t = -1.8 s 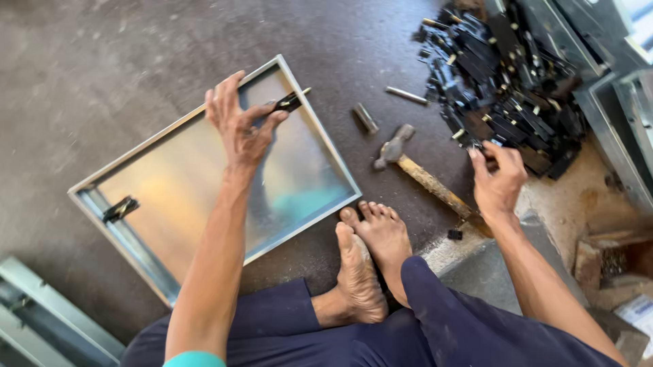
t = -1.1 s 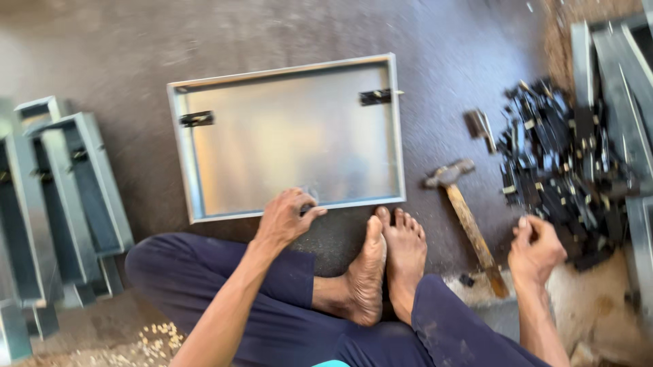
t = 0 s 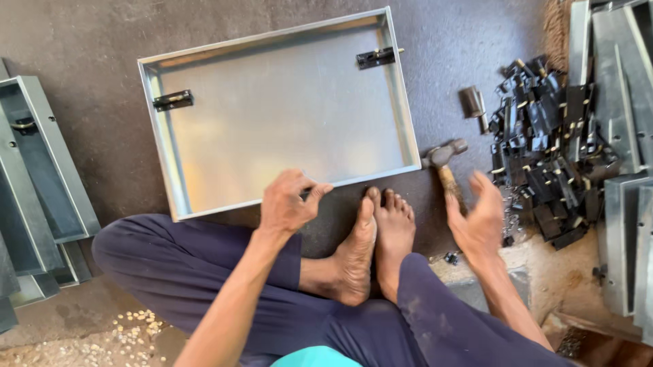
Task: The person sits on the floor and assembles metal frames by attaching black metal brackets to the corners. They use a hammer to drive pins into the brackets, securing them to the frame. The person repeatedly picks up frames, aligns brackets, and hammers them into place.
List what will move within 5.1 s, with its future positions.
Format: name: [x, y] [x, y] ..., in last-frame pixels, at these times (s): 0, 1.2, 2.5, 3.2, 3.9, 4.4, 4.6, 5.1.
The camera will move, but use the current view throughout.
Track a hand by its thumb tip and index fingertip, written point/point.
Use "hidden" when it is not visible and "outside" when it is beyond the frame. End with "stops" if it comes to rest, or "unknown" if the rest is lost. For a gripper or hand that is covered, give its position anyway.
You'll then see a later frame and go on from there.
shallow metal tray: [280, 114] [281, 123] [284, 120] [290, 120] [275, 129] [266, 117] [256, 126] outside
wooden-handled hammer: [449, 181] [411, 121] [412, 130] [440, 120] [445, 158] [440, 143] stops
left hand: [331, 183]/[315, 189] [373, 57]/[350, 31] [366, 64]/[354, 3] [369, 64]/outside [374, 61]/[352, 42] [341, 171]/[343, 180] [272, 194]/[283, 188] outside
right hand: [451, 194]/[477, 173] [422, 168]/[422, 179] [426, 172]/[421, 176] [432, 167]/[430, 183] [452, 201]/[456, 207] [352, 181]/[357, 162] [350, 192]/[343, 179] [115, 175]/[93, 167]

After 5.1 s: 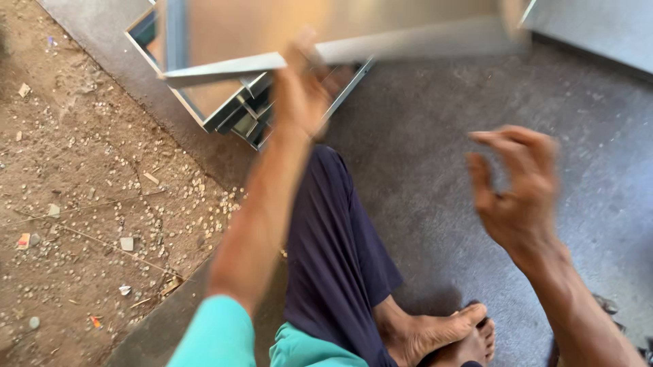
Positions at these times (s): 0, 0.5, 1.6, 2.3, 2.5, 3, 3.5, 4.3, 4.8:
shallow metal tray: [342, 25] [208, 29] hidden hidden hidden hidden hidden hidden hidden
shallow metal tray: outside outside outside [596, 331] [584, 247] [623, 234] stops
wooden-handled hammer: [560, 358] [560, 358] [560, 358] [560, 358] [560, 358] [560, 358] [555, 362] outside outside
black latch bracket: hidden hidden hidden hidden hidden outside [540, 308] [522, 307] [524, 327]
left hand: [296, 47]/[312, 44] [296, 47]/[273, 49] [488, 175]/[478, 160] [549, 274]/[575, 223] [465, 161]/[494, 117] outside/[556, 360] [502, 314]/[534, 318] [516, 298]/[516, 298] [509, 329]/[529, 318]
right hand: [474, 164]/[478, 151] [449, 190]/[446, 182] outside outside outside outside outside outside outside

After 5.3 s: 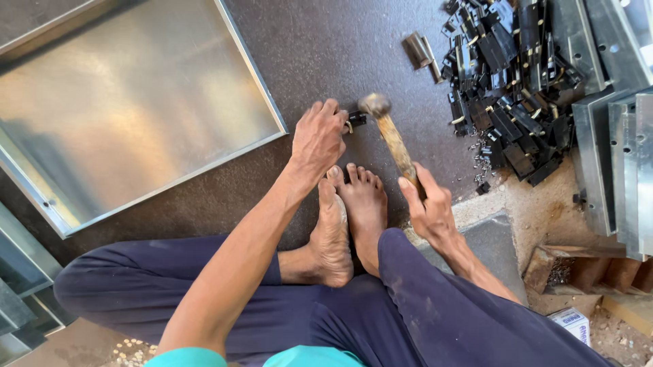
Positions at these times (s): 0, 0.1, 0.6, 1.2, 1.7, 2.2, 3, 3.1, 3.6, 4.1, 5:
wooden-handled hammer: [395, 143] [408, 150] [420, 181] [420, 181] [420, 181] [420, 181] [432, 178] [440, 173] [319, 102] [338, 101] [412, 134]
black latch bracket: [353, 120] [352, 111] [333, 127] [236, 102] [259, 92] [263, 88] [275, 81] [271, 82] [270, 81] [259, 83] [272, 75]
thin steel punch: [433, 60] [433, 60] [433, 60] [433, 60] [433, 60] [433, 60] [433, 60] [433, 60] [433, 60] [433, 60] [260, 9]
left hand: [344, 127]/[342, 116] [346, 130]/[345, 115] [326, 116]/[337, 110] [238, 112]/[239, 108] [256, 98]/[252, 93] [262, 102]/[251, 85] [270, 94]/[262, 89] [269, 92]/[262, 88] [267, 87]/[260, 87] [254, 97]/[249, 89] [278, 24]/[275, 2]
right hand: [406, 181]/[414, 161] [415, 189]/[425, 168] [457, 163]/[461, 154] [483, 140]/[483, 143] [320, 80]/[312, 76] [277, 95]/[292, 95] [428, 195]/[451, 188] [437, 194]/[450, 197] [342, 135]/[355, 145] [363, 142]/[371, 157] [422, 186]/[425, 176]

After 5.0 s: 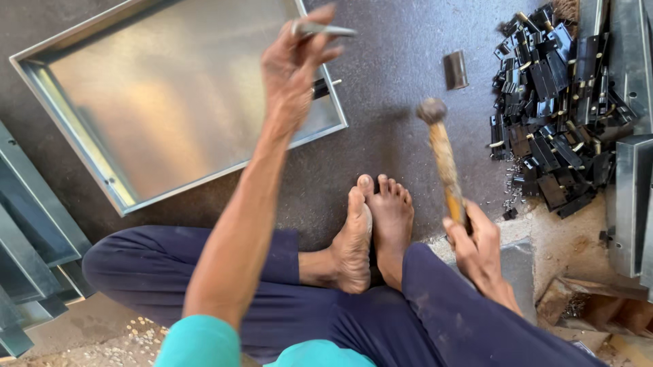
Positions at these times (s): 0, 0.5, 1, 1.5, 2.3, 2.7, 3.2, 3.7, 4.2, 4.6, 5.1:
shallow metal tray: [182, 94] [182, 94] [182, 94] [182, 94] [182, 94] [182, 94] [182, 94] [182, 94] [182, 94] [182, 94] [197, 130]
wooden-handled hammer: [445, 163] [426, 116] [416, 132] [467, 173] [410, 147] [581, 220] [554, 169] [454, 179] stops
black latch bracket: [320, 89] [320, 89] [320, 89] [320, 89] [320, 89] [320, 89] [320, 89] [320, 89] [320, 89] [320, 89] [326, 104]
thin steel punch: [326, 30] [314, 71] [327, 76] [504, 188] stops
short thick steel cylinder: [456, 70] [456, 70] [456, 70] [502, 61] [308, 68] [323, 75] [324, 72] [451, 201] stops
left hand: [335, 42]/[336, 21] [320, 77]/[321, 67] [320, 89]/[328, 76] [469, 56]/[487, 51] [316, 73]/[316, 49] [325, 82]/[328, 59] [322, 76]/[326, 54] [325, 111]/[318, 83] [324, 104]/[319, 91] [304, 107]/[292, 102] [317, 154]/[293, 150]
right hand: [448, 215]/[450, 205] [457, 176]/[447, 181] [413, 172]/[422, 172] [460, 215]/[460, 232] [433, 186]/[432, 208] [484, 179]/[468, 165] [427, 173]/[422, 171] [471, 207]/[475, 209] [531, 167]/[535, 168] [511, 165]/[514, 166] [528, 183]/[527, 180]

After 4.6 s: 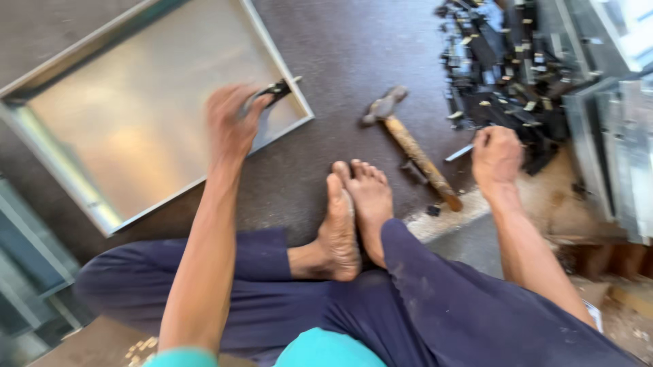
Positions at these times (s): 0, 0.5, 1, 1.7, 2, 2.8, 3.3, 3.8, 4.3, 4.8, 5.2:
shallow metal tray: [155, 107] [171, 118] [111, 128] [191, 121] [192, 118] [194, 125] [187, 124] [189, 116] [186, 113] [186, 106] [195, 99]
wooden-handled hammer: [413, 150] [413, 150] [413, 150] [422, 146] [423, 144] [356, 109] [347, 100] [355, 92] [359, 83] [404, 66] [518, 83]
black latch bracket: [276, 92] [281, 97] [275, 87] [264, 70] [256, 71] [241, 61] stops
left hand: [269, 105]/[258, 102] [289, 147]/[265, 147] [264, 88]/[238, 92] [295, 128]/[282, 124] [295, 129]/[283, 123] [298, 129]/[288, 123] [300, 125]/[288, 121] [299, 124]/[285, 121] [278, 50]/[261, 53] [284, 52]/[262, 49] [285, 52]/[262, 48]
right hand: [481, 131]/[486, 132] [493, 142]/[492, 140] [304, 101]/[315, 45] [454, 162]/[462, 164] [437, 182]/[450, 174] [374, 148]/[384, 164] [369, 149]/[379, 159] [374, 144]/[386, 155] [381, 146]/[390, 157] [384, 139]/[394, 153] [417, 122]/[402, 138]

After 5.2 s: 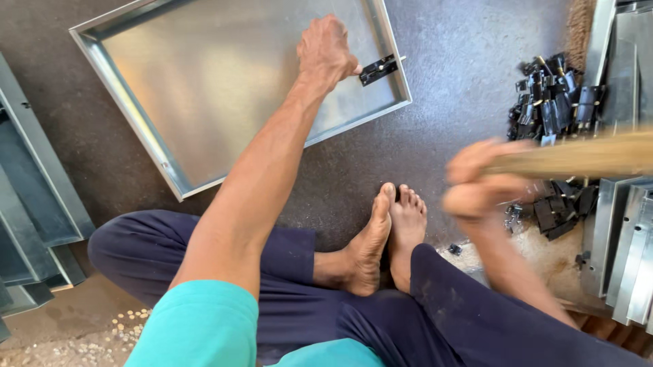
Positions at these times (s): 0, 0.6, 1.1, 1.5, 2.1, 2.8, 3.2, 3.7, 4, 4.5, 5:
shallow metal tray: [243, 82] [244, 71] [242, 123] outside hidden hidden hidden hidden hidden hidden hidden
shallow metal tray: hidden hidden hidden hidden outside [512, 91] [231, 70] [209, 75] [210, 82] stops
wooden-handled hammer: [571, 158] [464, 147] [461, 175] stops
black latch bracket: [379, 69] [379, 69] [327, 164] [79, 217] hidden hidden hidden hidden hidden hidden hidden
black latch bracket: hidden hidden hidden hidden hidden hidden hidden [506, 188] [415, 186] [408, 173] [418, 168]
left hand: [352, 67]/[335, 58] [373, 58]/[350, 54] [251, 186]/[257, 183] outside [275, 161]/[272, 126] [397, 120]/[371, 66] [168, 127]/[136, 78] [324, 150]/[323, 140] [428, 191]/[428, 182] [422, 173]/[422, 168] [424, 178]/[421, 158]
right hand: [470, 166]/[447, 176] [463, 180]/[476, 185] [335, 183]/[326, 169] [177, 249]/[151, 238] [390, 84]/[401, 54] [452, 159]/[455, 135] [540, 153]/[561, 137] [535, 189]/[534, 186] [472, 191]/[497, 180] [478, 211]/[485, 207] [455, 195]/[456, 188]

